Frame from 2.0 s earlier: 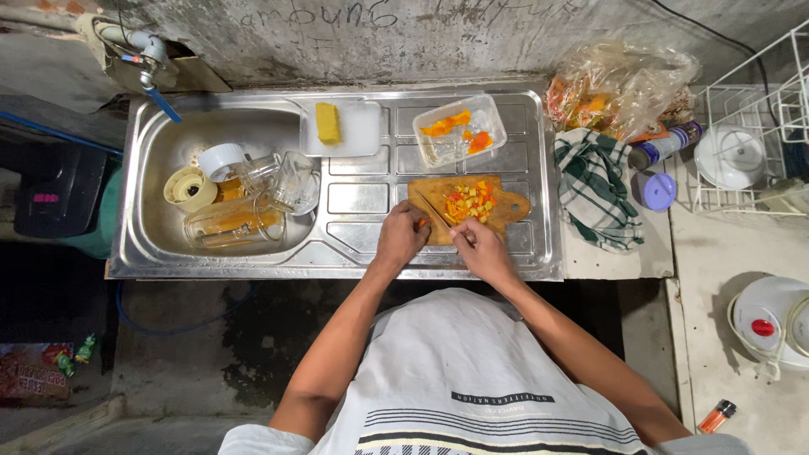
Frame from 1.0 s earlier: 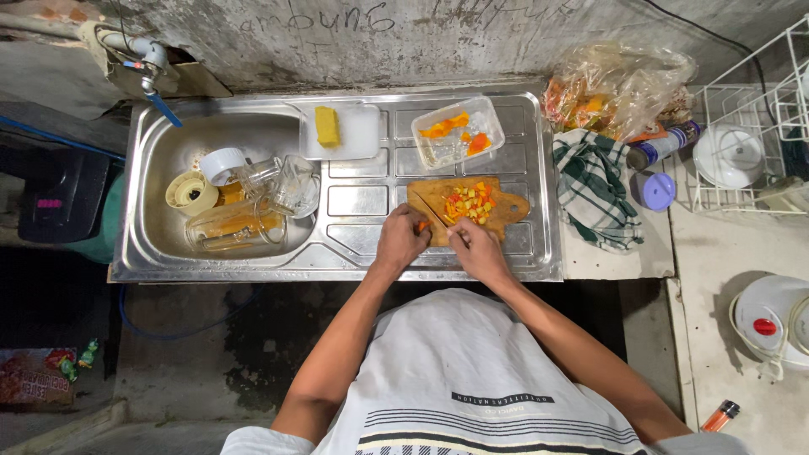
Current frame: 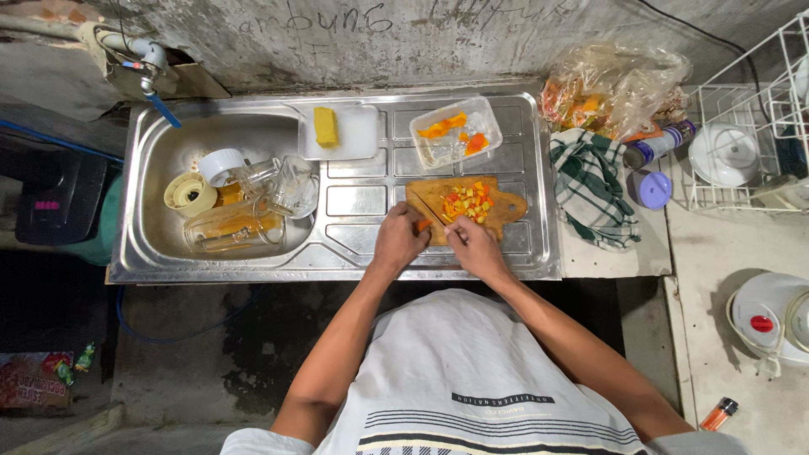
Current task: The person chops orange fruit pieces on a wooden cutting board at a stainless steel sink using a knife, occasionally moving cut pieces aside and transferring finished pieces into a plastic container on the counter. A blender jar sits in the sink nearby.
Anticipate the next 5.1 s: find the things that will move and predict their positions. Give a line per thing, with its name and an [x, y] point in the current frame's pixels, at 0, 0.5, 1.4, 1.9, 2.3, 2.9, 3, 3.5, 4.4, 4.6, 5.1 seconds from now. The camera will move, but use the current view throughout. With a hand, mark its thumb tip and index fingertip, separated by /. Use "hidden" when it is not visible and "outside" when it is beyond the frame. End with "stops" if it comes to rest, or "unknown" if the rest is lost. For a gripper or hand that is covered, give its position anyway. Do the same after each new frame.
small kitchen knife: [434, 214] [445, 234] [441, 227] [429, 221] [438, 225] [430, 224] [429, 222] [443, 236] [438, 225] [449, 233] [444, 231]
right hand: [448, 232]/[450, 231] [455, 248]/[459, 248] [454, 243]/[457, 244] [442, 236]/[446, 234] [451, 240]/[453, 241] [440, 237]/[444, 235] [443, 238]/[446, 236] [454, 249]/[456, 250] [449, 240]/[452, 237] [461, 247]/[464, 247] [456, 246]/[461, 247]

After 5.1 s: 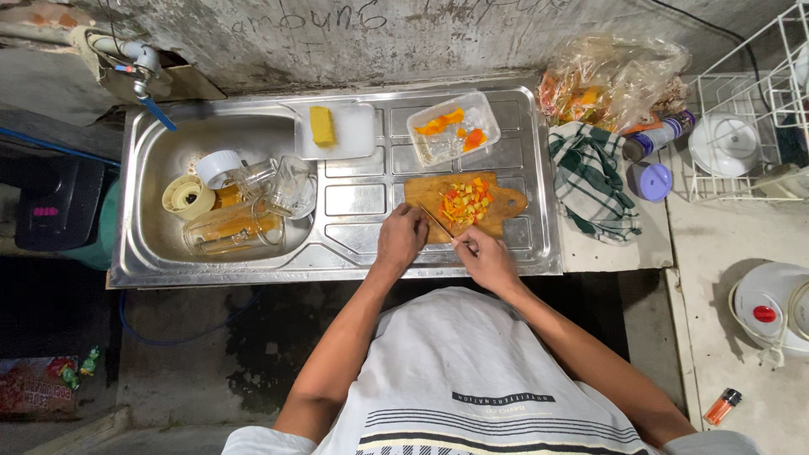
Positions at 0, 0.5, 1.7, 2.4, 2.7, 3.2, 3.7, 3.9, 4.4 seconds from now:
small kitchen knife: [444, 229] [431, 216] [436, 221] [427, 217] [434, 216] [450, 235] [449, 216] [445, 221] [447, 229]
left hand: [425, 221]/[423, 218] [424, 225]/[424, 219] [422, 221]/[420, 218] [422, 224]/[422, 222] [420, 223]/[415, 215] [424, 238]/[427, 215] [414, 224]/[415, 212] [422, 224]/[422, 217] [434, 230]/[430, 221]
right hand: [456, 244]/[460, 245] [446, 233]/[447, 231] [449, 237]/[452, 239] [439, 232]/[442, 230] [449, 233]/[453, 232] [461, 247]/[465, 240] [463, 236]/[465, 238] [459, 239]/[460, 243] [457, 247]/[460, 247]

